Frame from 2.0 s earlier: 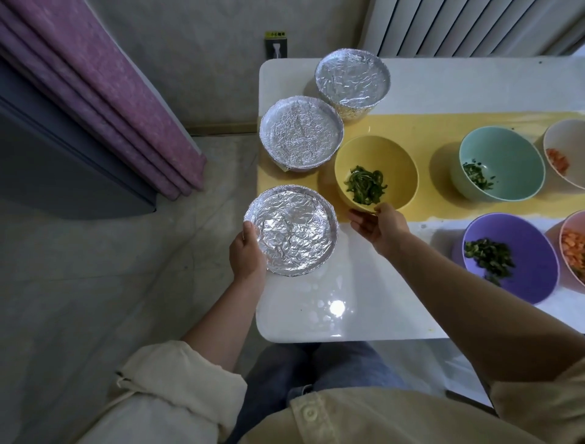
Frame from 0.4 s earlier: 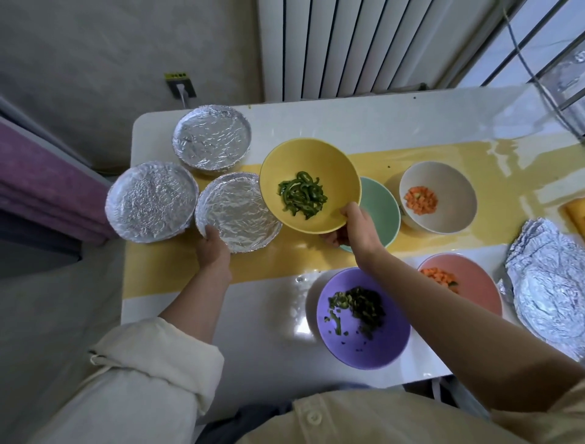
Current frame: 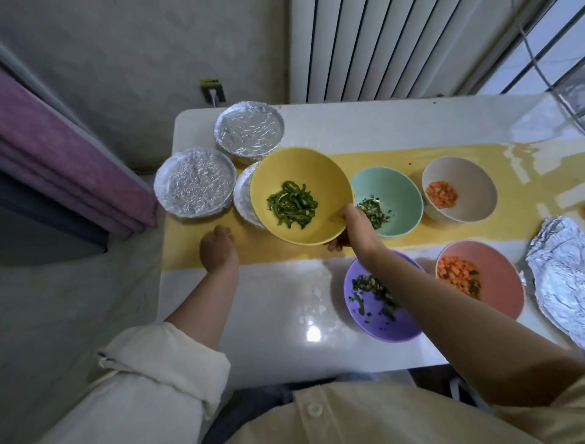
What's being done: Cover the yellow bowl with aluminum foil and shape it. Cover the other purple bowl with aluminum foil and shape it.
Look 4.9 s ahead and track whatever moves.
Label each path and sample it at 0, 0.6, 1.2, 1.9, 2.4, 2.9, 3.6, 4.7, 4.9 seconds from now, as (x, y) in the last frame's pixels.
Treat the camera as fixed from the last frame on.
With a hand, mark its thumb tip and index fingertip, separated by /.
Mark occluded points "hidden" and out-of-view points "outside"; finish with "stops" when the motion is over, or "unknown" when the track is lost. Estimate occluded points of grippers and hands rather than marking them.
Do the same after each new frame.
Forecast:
yellow bowl of sliced green peppers: (301, 196) (231, 274) (222, 294) stops
purple bowl of chopped greens: (384, 297) (384, 297) (384, 297) (384, 293) (356, 290) stops
pink bowl of diced carrots: (479, 282) (479, 282) (479, 282) (468, 279) (452, 279) stops
aluminum foil sheet: (562, 279) (562, 279) (562, 279) (562, 279) (562, 279) (562, 279) (564, 286) (508, 279) (518, 282)
stack of aluminum foil sheets: (560, 276) (560, 276) (560, 276) (560, 276) (560, 276) (560, 276) outside (546, 278) (552, 287)
left hand: (221, 228)/(237, 229) (183, 271)/(199, 281) (166, 278)/(172, 277) (348, 270)/(335, 255) (312, 291)/(311, 293) (388, 260)/(393, 259) (541, 268)/(518, 258) (508, 284)/(488, 272) (523, 276)/(507, 269)
right hand: (340, 214)/(325, 228) (272, 280)/(259, 295) (272, 282)/(282, 278) (443, 277)/(437, 266) (418, 283)/(418, 278) (435, 279)/(428, 276) (559, 308)/(554, 284) (548, 306)/(539, 283) (551, 301)/(543, 281)

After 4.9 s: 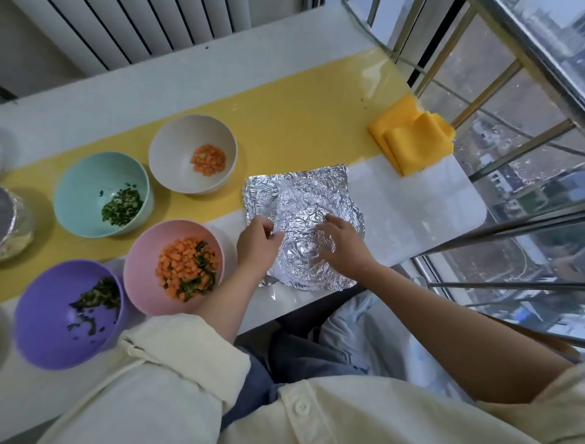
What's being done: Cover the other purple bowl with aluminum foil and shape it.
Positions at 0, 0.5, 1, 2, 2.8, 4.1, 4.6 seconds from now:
aluminum foil sheet: (309, 231) (252, 224) (14, 326) outside outside outside outside
left hand: (280, 230)/(271, 226) (212, 202)/(215, 215) outside outside outside outside outside
right hand: (318, 246)/(316, 226) (295, 192)/(320, 179) (101, 246)/(119, 238) outside outside outside outside

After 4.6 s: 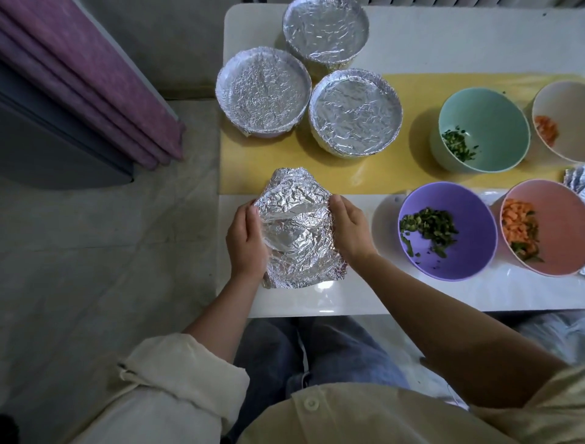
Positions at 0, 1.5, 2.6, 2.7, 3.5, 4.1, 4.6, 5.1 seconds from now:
left hand: (251, 209)/(263, 222) (247, 215)/(255, 209) (260, 211)/(250, 190) (253, 211)/(248, 192) (245, 191)/(265, 195) (254, 237)/(253, 260) (263, 242)/(259, 261) (266, 242)/(264, 267)
right hand: (333, 198)/(321, 211) (322, 185)/(311, 187) (320, 190)/(318, 170) (321, 186)/(318, 171) (342, 187)/(329, 193) (278, 268)/(288, 261) (281, 264)/(292, 272) (281, 266)/(284, 267)

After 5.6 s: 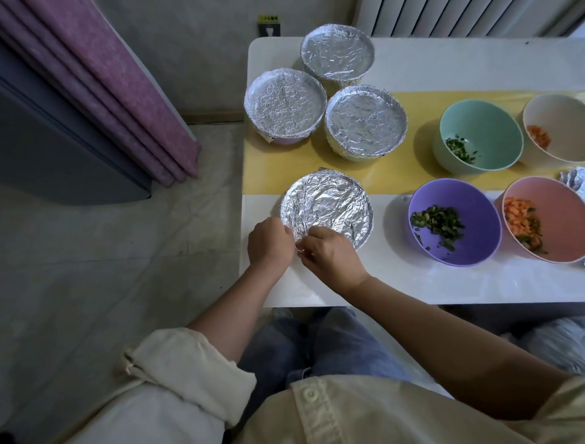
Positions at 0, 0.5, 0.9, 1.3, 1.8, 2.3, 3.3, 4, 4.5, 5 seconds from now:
yellow bowl of sliced green peppers: (326, 213) (327, 214) (325, 212) (324, 209) (325, 208) (325, 205) (323, 204) stops
aluminum foil sheet: (326, 211) (327, 211) (325, 209) (324, 206) (325, 205) (325, 202) (323, 201) stops
left hand: (280, 221)/(276, 234) (285, 230)/(284, 247) (277, 217)/(275, 232) (290, 234)/(295, 243) (291, 226)/(293, 239) (284, 228)/(290, 239) (293, 225)/(297, 249) (285, 226)/(286, 245) (294, 212)/(294, 242) (296, 234)/(301, 247)
right hand: (306, 255)/(305, 252) (307, 252)/(308, 254) (312, 254)/(314, 251) (307, 248)/(309, 253) (309, 254)/(311, 243) (308, 244)/(311, 246) (308, 241)/(314, 246) (305, 238)/(311, 244) stops

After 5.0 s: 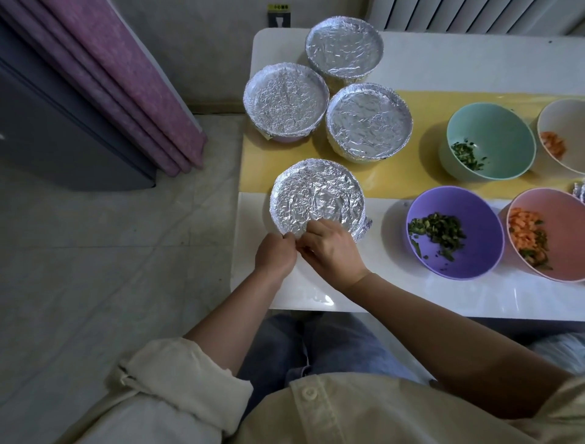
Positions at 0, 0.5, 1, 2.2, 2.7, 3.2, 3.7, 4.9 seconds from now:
left hand: (289, 236)/(294, 249) (282, 223)/(286, 239) (290, 237)/(295, 252) (286, 212)/(287, 234) (284, 221)/(290, 241) (296, 231)/(300, 243) (297, 226)/(300, 240) (293, 229)/(300, 235)
right hand: (301, 239)/(307, 248) (303, 250)/(311, 241) (304, 241)/(311, 247) (300, 241)/(305, 242) (315, 243)/(320, 244) (303, 242)/(312, 240) (310, 236)/(315, 242) (305, 233)/(314, 242)

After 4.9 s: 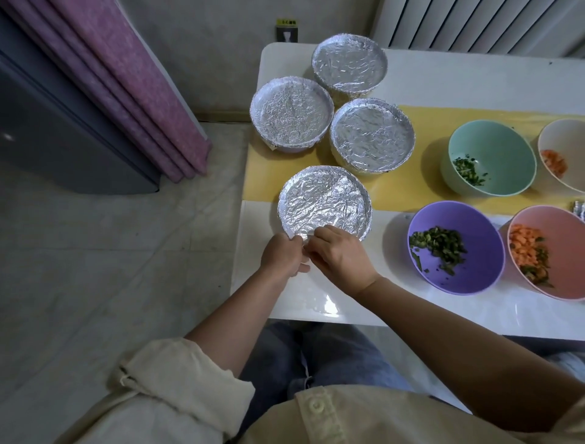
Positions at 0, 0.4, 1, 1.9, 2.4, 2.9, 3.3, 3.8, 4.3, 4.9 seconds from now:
left hand: (294, 239)/(301, 245) (287, 235)/(293, 245) (288, 241)/(294, 245) (284, 232)/(290, 247) (290, 239)/(300, 259) (288, 232)/(292, 249) (300, 237)/(301, 263) (291, 243)/(296, 257) (296, 231)/(296, 253) (291, 248)/(295, 253)
right hand: (307, 243)/(315, 252) (308, 257)/(319, 253) (309, 256)/(314, 254) (308, 259)/(315, 252) (308, 248)/(318, 258) (313, 258)/(322, 252) (313, 249)/(319, 258) (298, 250)/(311, 254) (317, 251)/(322, 258) (298, 250)/(308, 257)

